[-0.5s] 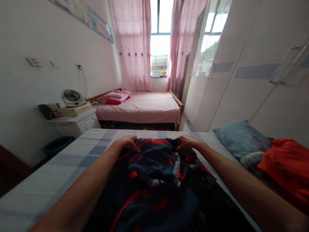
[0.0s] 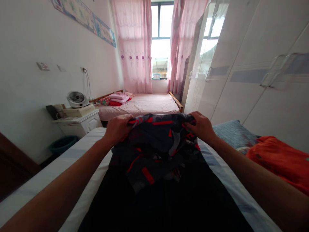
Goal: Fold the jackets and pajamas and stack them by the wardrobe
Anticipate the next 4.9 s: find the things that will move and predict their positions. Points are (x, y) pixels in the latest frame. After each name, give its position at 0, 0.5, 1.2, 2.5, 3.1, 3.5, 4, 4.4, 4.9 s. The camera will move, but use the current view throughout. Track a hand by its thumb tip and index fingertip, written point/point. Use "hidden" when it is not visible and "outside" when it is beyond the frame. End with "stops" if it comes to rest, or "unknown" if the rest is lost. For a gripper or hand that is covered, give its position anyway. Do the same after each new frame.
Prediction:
black jacket with red print: (157, 171) (162, 207) (157, 201) (156, 202) (155, 198) (162, 201) (157, 201) (153, 208) (153, 207)
left hand: (132, 126)/(132, 123) (117, 225)/(128, 204) (133, 165)/(131, 158) (119, 157)/(121, 152) (114, 158)/(111, 156) (157, 173)/(155, 158) (120, 177)/(119, 166) (110, 185)/(105, 190) (108, 193)/(115, 189)
right hand: (188, 124)/(186, 119) outside/(212, 217) (181, 163)/(185, 155) (181, 170)/(179, 162) (182, 171)/(179, 163) (181, 169)/(181, 160) (182, 170)/(182, 160) (159, 167)/(162, 152) (156, 177)/(158, 161)

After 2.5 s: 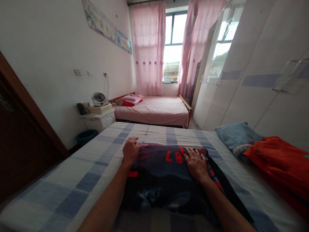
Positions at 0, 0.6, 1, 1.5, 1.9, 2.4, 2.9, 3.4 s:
black jacket with red print: (164, 177) (163, 176) (169, 176) (165, 177) (162, 178) (162, 175) (188, 184) (204, 179)
left hand: (137, 141)/(138, 139) (132, 143)/(129, 142) (166, 153)/(165, 144) (138, 156)/(136, 149) (132, 158)/(127, 163) (135, 156)/(138, 156) (183, 147)/(180, 141) (208, 152)/(210, 147)
right hand: (186, 157)/(184, 152) (187, 158)/(185, 153) (186, 156)/(187, 150) (186, 156)/(187, 150) (168, 149)/(170, 140) (165, 157)/(167, 147) (183, 171)/(178, 159) (249, 173)/(243, 160)

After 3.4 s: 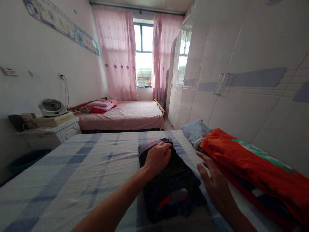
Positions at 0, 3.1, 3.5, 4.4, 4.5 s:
black jacket with red print: (168, 179) (160, 149) (218, 101) (231, 142) (231, 142)
right hand: (198, 163)/(195, 153) (177, 154)/(171, 149) (248, 105)/(240, 94) (171, 161)/(166, 157) (164, 162)/(159, 161)

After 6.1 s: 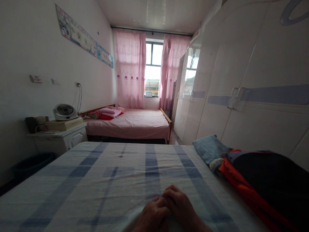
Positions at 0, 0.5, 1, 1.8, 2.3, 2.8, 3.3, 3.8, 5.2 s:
black jacket with red print: (273, 180) (273, 180) (273, 180) (273, 180) (273, 180) (273, 180) (273, 180) (273, 180) (168, 197)
left hand: (166, 219)/(171, 221) (165, 221)/(171, 222) (166, 220)/(171, 222) (165, 220)/(171, 222) (165, 220)/(171, 224) (165, 220)/(171, 224) (165, 219)/(171, 224) (168, 218)/(172, 223) (159, 188)/(156, 170)
right hand: (167, 198)/(163, 202) (167, 198)/(163, 201) (167, 197)/(163, 201) (167, 197)/(163, 202) (166, 198)/(163, 202) (166, 198)/(163, 202) (166, 198)/(163, 202) (168, 197)/(162, 197) (183, 159)/(183, 166)

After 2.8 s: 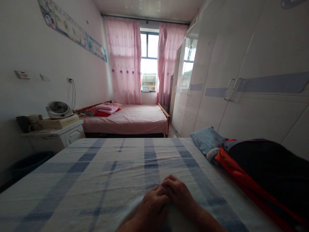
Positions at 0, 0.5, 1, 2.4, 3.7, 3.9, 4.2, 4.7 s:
black jacket with red print: (270, 168) (270, 168) (270, 168) (167, 186) (111, 182) outside hidden (95, 213)
left hand: (164, 207)/(170, 210) (165, 206)/(170, 209) (167, 205)/(171, 208) (158, 178)/(154, 161) (112, 106)/(110, 109) (102, 122)/(101, 126) (107, 164)/(104, 166) (78, 161)/(81, 158)
right hand: (165, 187)/(162, 191) (165, 187)/(162, 190) (167, 186)/(161, 186) (181, 150)/(180, 156) (189, 175)/(186, 176) stops

